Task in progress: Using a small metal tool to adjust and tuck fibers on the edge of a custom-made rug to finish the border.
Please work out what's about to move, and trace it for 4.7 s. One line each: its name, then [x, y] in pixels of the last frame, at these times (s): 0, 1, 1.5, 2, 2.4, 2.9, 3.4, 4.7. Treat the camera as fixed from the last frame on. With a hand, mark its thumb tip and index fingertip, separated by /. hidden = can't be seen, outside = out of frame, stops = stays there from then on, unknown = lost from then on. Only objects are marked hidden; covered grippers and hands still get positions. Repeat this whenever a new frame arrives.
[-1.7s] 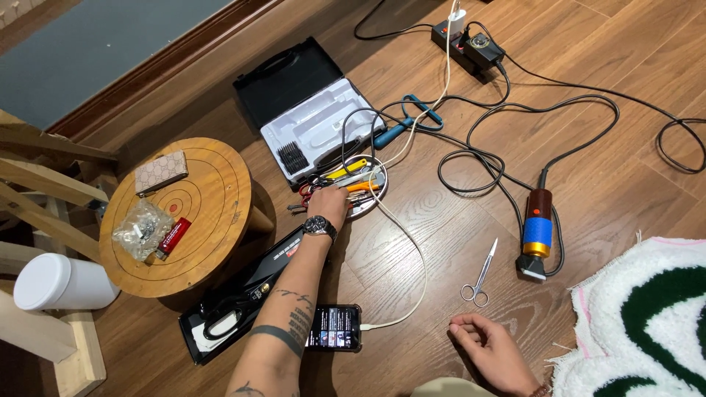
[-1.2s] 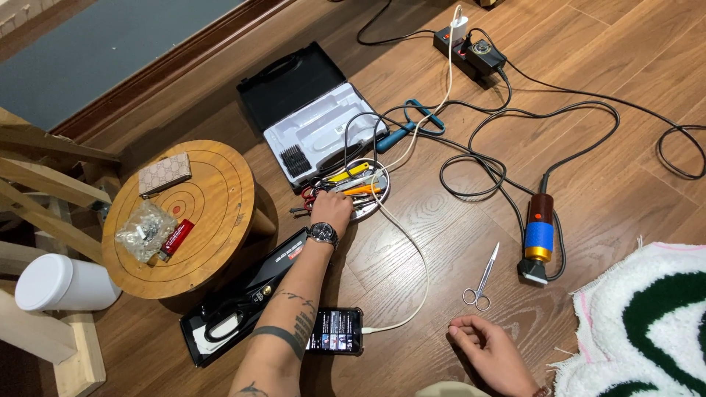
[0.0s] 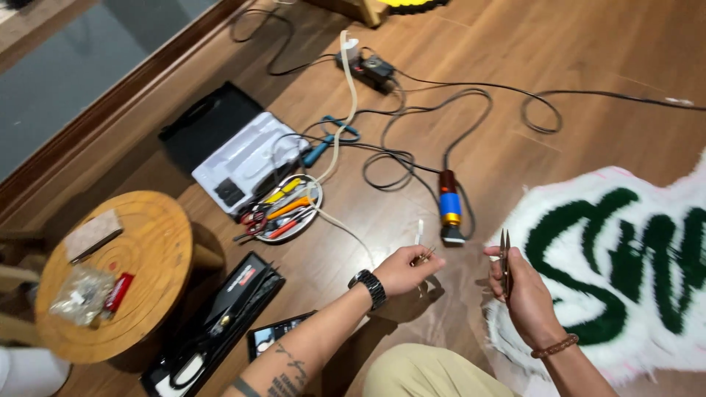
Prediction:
white rug with green lettering: [618, 270] [618, 270] outside outside outside outside outside outside
metal thread snips: [505, 262] [567, 281] [628, 315] [684, 324] [673, 320] [699, 320] outside outside
thin brass pick tool: [422, 258] [541, 294] hidden hidden hidden hidden hidden hidden
left hand: [439, 264]/[435, 268] [535, 292]/[532, 270] [466, 289]/[450, 286] [539, 326]/[516, 260] [500, 317]/[522, 314] [644, 302]/[631, 293] [675, 263]/[669, 224] [676, 301]/[675, 264]
right hand: [517, 249]/[485, 254] [548, 277]/[538, 288] [597, 317]/[603, 322] [661, 328]/[661, 328] [650, 323]/[648, 318] outside outside/[704, 298] outside

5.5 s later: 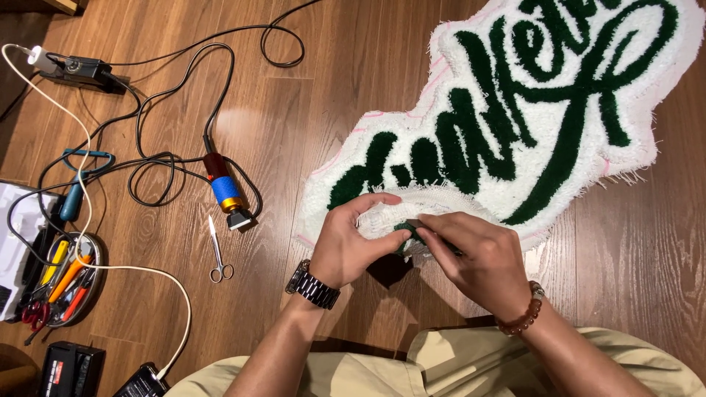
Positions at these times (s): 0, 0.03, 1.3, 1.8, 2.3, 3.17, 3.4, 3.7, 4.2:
metal thread snips: [435, 233] [435, 233] [438, 235] [457, 229] [451, 228] [440, 241] [439, 242] [438, 241] [446, 232]
right hand: [425, 231]/[419, 225] [424, 231]/[418, 224] [430, 236]/[422, 223] [440, 229]/[436, 215] [437, 228]/[426, 202] [425, 242]/[421, 228] [427, 239]/[422, 226] [426, 238]/[423, 227] [432, 230]/[431, 221]

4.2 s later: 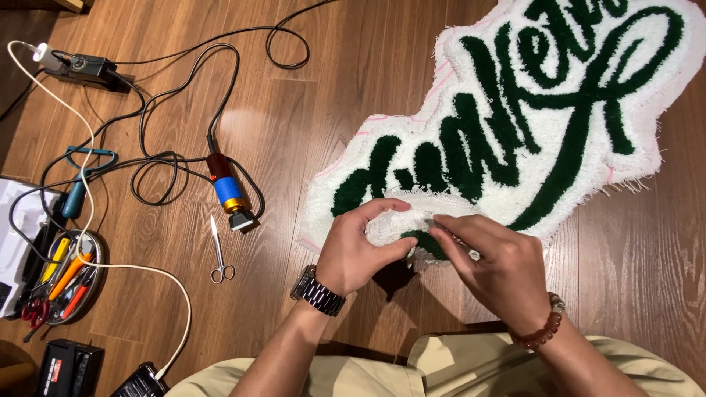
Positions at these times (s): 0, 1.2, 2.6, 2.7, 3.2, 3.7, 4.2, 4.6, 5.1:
metal thread snips: [452, 236] [455, 236] [455, 249] [454, 248] [447, 248] [444, 249] [457, 242] stops
right hand: [437, 234]/[437, 224] [433, 236]/[423, 223] [432, 246]/[434, 239] [432, 246]/[432, 238] [430, 245]/[431, 237] [430, 244]/[430, 236] [430, 241]/[431, 233] [438, 237]/[441, 226] [438, 238]/[439, 221]

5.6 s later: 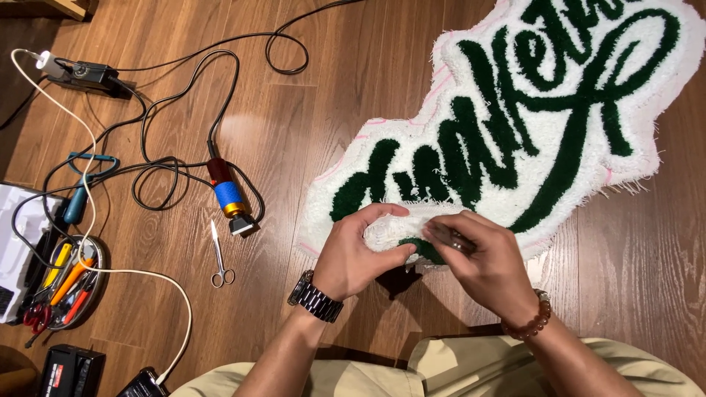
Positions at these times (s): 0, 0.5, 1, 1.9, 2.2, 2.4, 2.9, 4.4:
metal thread snips: [452, 237] [449, 248] [442, 246] [437, 242] [441, 250] stops
right hand: [430, 242]/[424, 226] [425, 250]/[433, 217] [428, 244]/[424, 230] [431, 242]/[426, 232] [430, 247]/[425, 236] [430, 246]/[427, 235] [431, 246]/[426, 238] [428, 258]/[426, 235]

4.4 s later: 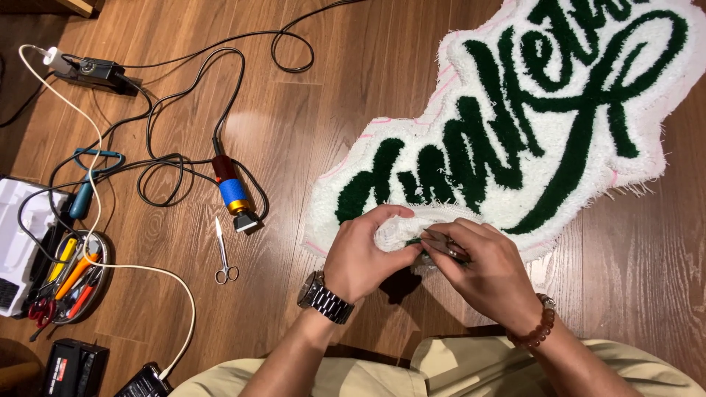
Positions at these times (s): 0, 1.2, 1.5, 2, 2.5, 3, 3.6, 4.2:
metal thread snips: [447, 247] [460, 239] [453, 249] [456, 241] [510, 195] [506, 202] hidden hidden
left hand: [412, 254]/[409, 217] [420, 259]/[413, 219] [418, 258]/[413, 219] [418, 256]/[410, 219] [412, 255]/[402, 220] [395, 278]/[396, 247] [399, 247]/[413, 241] [409, 250]/[410, 222]
right hand: [430, 256]/[428, 233] [443, 243]/[433, 237] [435, 252]/[427, 243] [444, 243]/[429, 242] [492, 195]/[481, 200] [494, 210]/[483, 195] [446, 240]/[445, 214] [461, 204]/[449, 198]

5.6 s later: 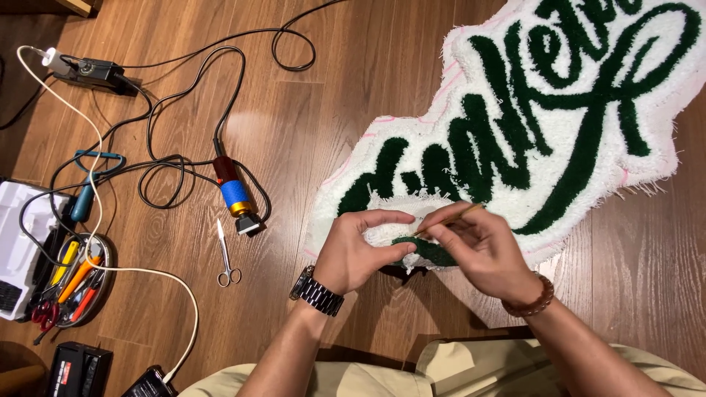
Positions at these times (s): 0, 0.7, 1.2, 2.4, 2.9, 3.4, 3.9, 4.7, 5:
white rug with green lettering: [524, 135] [525, 135] [525, 135] [526, 134] [523, 134] [524, 135] [515, 147] [503, 128] [502, 127]
thin brass pick tool: [450, 218] [452, 231] [475, 210] [445, 228] [460, 211] [491, 194] [424, 264] [430, 222] [431, 221]
left hand: [409, 253]/[411, 225] [408, 252]/[411, 224] [410, 253]/[410, 223] [413, 252]/[413, 222] [409, 255]/[414, 225] [389, 262]/[397, 239] [359, 342]/[362, 310] [346, 297]/[318, 267] [343, 301]/[319, 287]
right hand: [435, 229]/[424, 223] [433, 241]/[425, 233] [449, 214]/[444, 202] [425, 237]/[423, 219] [435, 222]/[435, 214] [478, 187]/[479, 219] [410, 290]/[438, 277] [419, 254]/[438, 241] [420, 248]/[439, 241]

